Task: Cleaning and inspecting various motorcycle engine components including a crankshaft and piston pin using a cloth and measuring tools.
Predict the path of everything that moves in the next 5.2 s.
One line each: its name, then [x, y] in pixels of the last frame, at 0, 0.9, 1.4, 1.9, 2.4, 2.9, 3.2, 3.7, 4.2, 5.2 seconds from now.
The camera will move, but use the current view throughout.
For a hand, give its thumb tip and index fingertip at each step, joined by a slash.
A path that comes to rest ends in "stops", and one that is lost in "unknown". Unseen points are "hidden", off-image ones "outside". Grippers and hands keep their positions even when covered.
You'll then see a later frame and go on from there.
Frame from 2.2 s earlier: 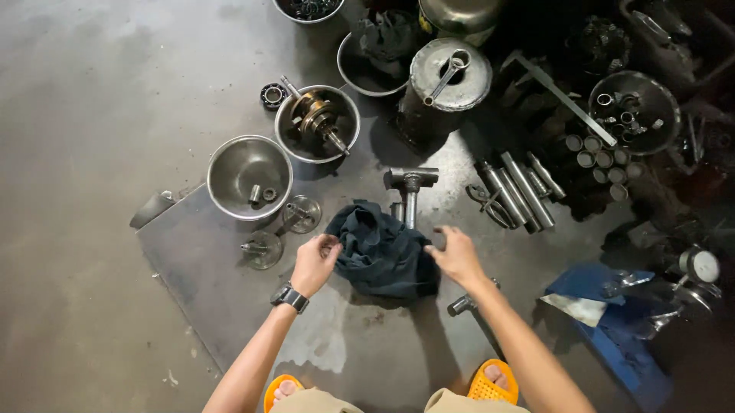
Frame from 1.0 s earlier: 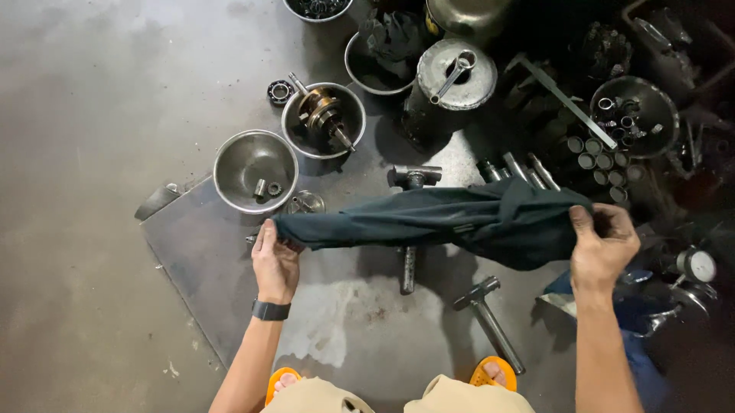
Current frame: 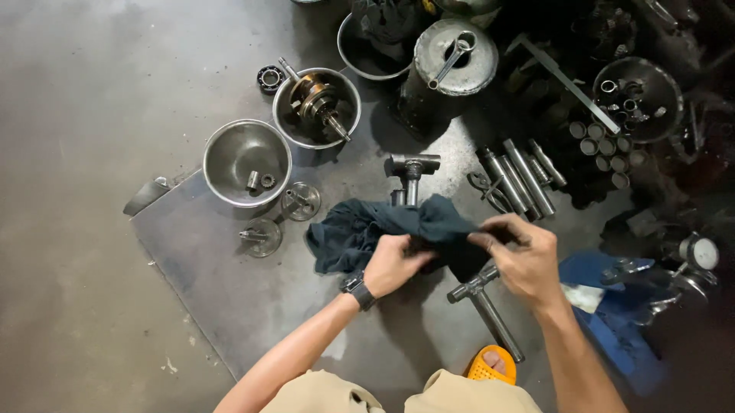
dark teal cloth: [385, 227] [385, 251] [401, 246] [372, 289] [374, 267] [367, 246] [389, 223] [365, 248] [356, 271] [381, 266]
steel crankshaft half (disc with shaft): [261, 237] [261, 237] [242, 232] [284, 236] [348, 226] [337, 210] [372, 235] [382, 271] [354, 246] [379, 266]
left hand: [431, 255]/[427, 243] [354, 245]/[363, 245] [350, 274]/[359, 271] [359, 285]/[370, 270] [326, 233]/[346, 226] [298, 218]/[320, 206] [345, 236]/[348, 219] [353, 266]/[356, 264] [339, 264]/[343, 268] [345, 265]/[346, 249]
right hand: [484, 236]/[481, 225] [441, 242]/[442, 224] [259, 250]/[259, 227] [297, 242]/[309, 231] [419, 231]/[419, 199] [411, 224]/[409, 208] [425, 196]/[409, 153] [362, 242]/[359, 211] [372, 246]/[377, 240] [369, 240]/[364, 221]

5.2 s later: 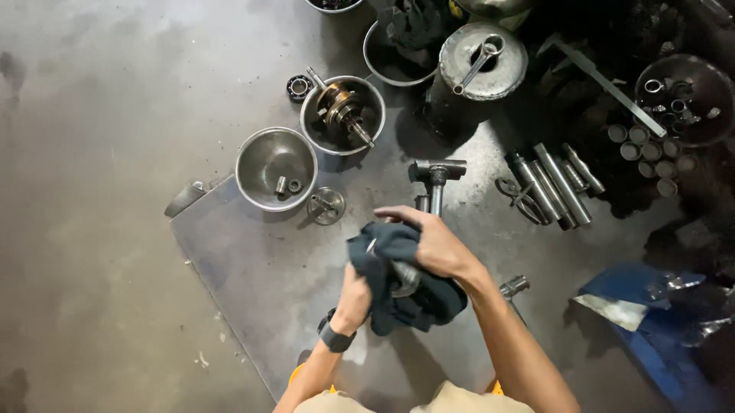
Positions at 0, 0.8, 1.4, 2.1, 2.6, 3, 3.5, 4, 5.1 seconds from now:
dark teal cloth: [400, 270] [380, 284] [384, 282] [371, 278] [372, 266] [360, 279] [398, 249] [402, 246] [394, 285]
steel crankshaft half (disc with shaft): [396, 270] [377, 247] [374, 250] [338, 239] [302, 227] [306, 246] [285, 243] [292, 245] [386, 242]
left hand: [366, 267]/[367, 252] [351, 272]/[357, 264] [360, 269]/[365, 273] [313, 255]/[320, 247] [286, 244]/[290, 230] [274, 252]/[292, 238] [261, 244]/[276, 233] [276, 245]/[289, 240] [387, 261]/[392, 251]
right hand: [387, 243]/[383, 224] [397, 234]/[393, 233] [381, 251]/[377, 237] [391, 268]/[400, 229] [450, 338]/[433, 313] [410, 260]/[411, 236] [515, 213]/[481, 210] [542, 215]/[523, 220] [400, 269]/[403, 260]

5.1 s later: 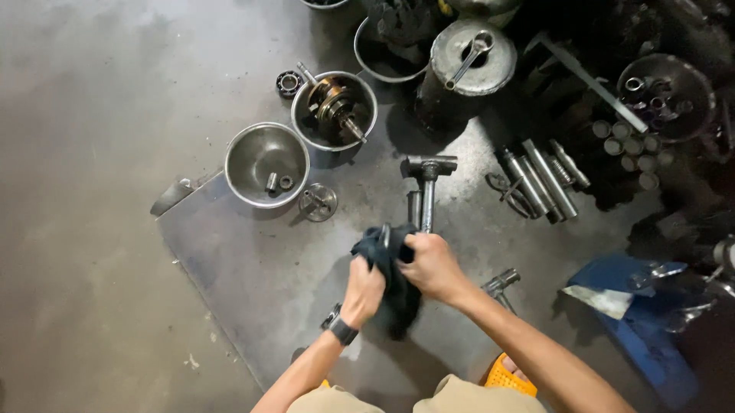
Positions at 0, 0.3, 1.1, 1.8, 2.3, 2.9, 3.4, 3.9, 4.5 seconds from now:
dark teal cloth: [393, 281] [389, 242] [365, 242] [362, 243] [433, 237] [379, 249] [389, 246] [420, 263] [423, 256]
steel crankshaft half (disc with shaft): [385, 239] [402, 244] [327, 235] [287, 264] [313, 243] [391, 245] [412, 247] [410, 227] [421, 253]
left hand: [386, 257]/[390, 247] [398, 262]/[390, 231] [285, 253]/[306, 253] [266, 241]/[289, 233] [271, 251]/[297, 239] [385, 263]/[379, 227] [391, 277]/[394, 244] [393, 244]/[391, 209] [415, 288]/[415, 222]
right hand: [398, 265]/[401, 256] [427, 259]/[418, 257] [447, 227]/[447, 223] [443, 206]/[432, 203] [538, 239]/[514, 218] [421, 264]/[401, 245] [420, 267]/[413, 247] [431, 253]/[422, 234] [437, 261]/[427, 240]

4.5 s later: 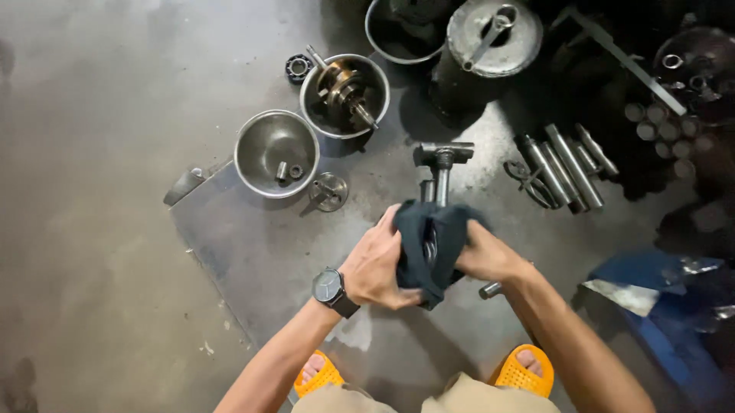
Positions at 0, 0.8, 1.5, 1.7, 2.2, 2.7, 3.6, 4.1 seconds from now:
dark teal cloth: [432, 250] [401, 267] [460, 250] [406, 232] [407, 248] [409, 215] [406, 255] [467, 251]
steel crankshaft half (disc with shaft): [430, 247] [405, 242] [387, 233] [410, 286] [398, 259] [400, 239] [390, 249] [385, 255]
left hand: [422, 284]/[423, 216] [382, 247]/[383, 218] [350, 241]/[370, 235] [391, 262]/[393, 263] [379, 249]/[381, 246] [366, 218]/[383, 217] [367, 228]/[362, 246] [347, 242]/[364, 234]
right hand: [446, 255]/[436, 233] [430, 266]/[410, 245] [468, 263]/[466, 245] [428, 243]/[429, 243] [419, 232]/[408, 225] [422, 203]/[404, 203] [418, 278]/[403, 254] [488, 271]/[478, 256]

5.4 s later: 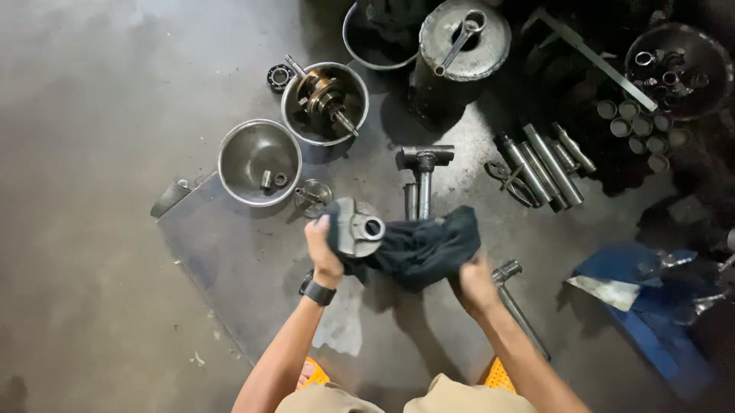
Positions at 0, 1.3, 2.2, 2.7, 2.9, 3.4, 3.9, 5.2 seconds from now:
dark teal cloth: [419, 250] [373, 283] [398, 279] [354, 261] [338, 238] [364, 235] [352, 236] [372, 246]
steel crankshaft half (disc with shaft): [358, 227] [258, 165] stops
steel crankshaft half (disc with shaft): [312, 196] [312, 196] [316, 200] [436, 190] [471, 206] [420, 222] [334, 277] [363, 244]
left hand: [339, 228]/[346, 222] [344, 255]/[363, 246] [356, 263]/[374, 255] [323, 266]/[326, 278] [291, 240]/[297, 220] [372, 265]/[377, 246] [313, 275]/[328, 269] [343, 251]/[349, 259]
right hand: [454, 261]/[452, 238] [275, 170]/[277, 170] [317, 204]/[321, 199] [449, 181]/[450, 173] [489, 187]/[488, 181] [425, 219]/[428, 214] [362, 232]/[358, 222] [377, 241]/[390, 190]

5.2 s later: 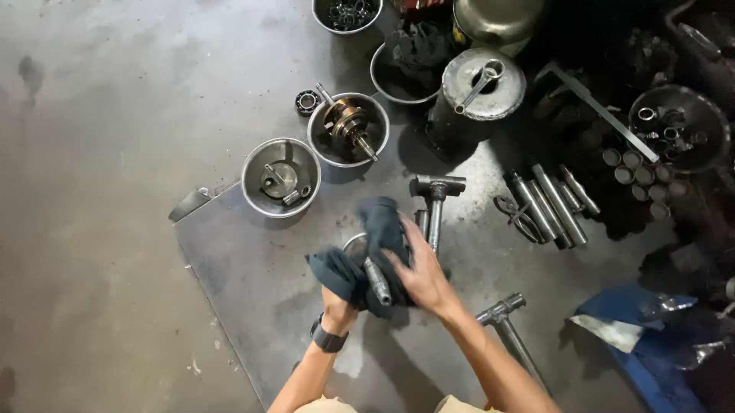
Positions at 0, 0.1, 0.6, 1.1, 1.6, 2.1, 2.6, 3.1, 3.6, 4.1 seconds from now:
dark teal cloth: [373, 262] [373, 265] [367, 279] [361, 284] [368, 286] [359, 291] [348, 283] [398, 263] [400, 253] [393, 299]
steel crankshaft half (disc with shaft): [365, 258] [370, 265] [376, 265] [364, 264] [356, 255] [360, 254] [339, 249] [327, 255] [296, 258] [333, 271]
left hand: [345, 264]/[350, 273] [346, 269]/[352, 281] [357, 281]/[356, 268] [355, 280]/[348, 273] [352, 272]/[347, 277] [344, 274]/[342, 277] [314, 266]/[330, 271] [299, 266]/[312, 255] [278, 263]/[292, 253] [310, 272]/[318, 264]
right hand: [378, 256]/[395, 209] [382, 253]/[398, 202] [373, 252]/[371, 219] [375, 251]/[372, 237] [380, 253]/[374, 244] [380, 242]/[373, 232] [368, 276]/[383, 251] [497, 241]/[495, 235] [513, 243]/[515, 237] [464, 276]/[456, 274]

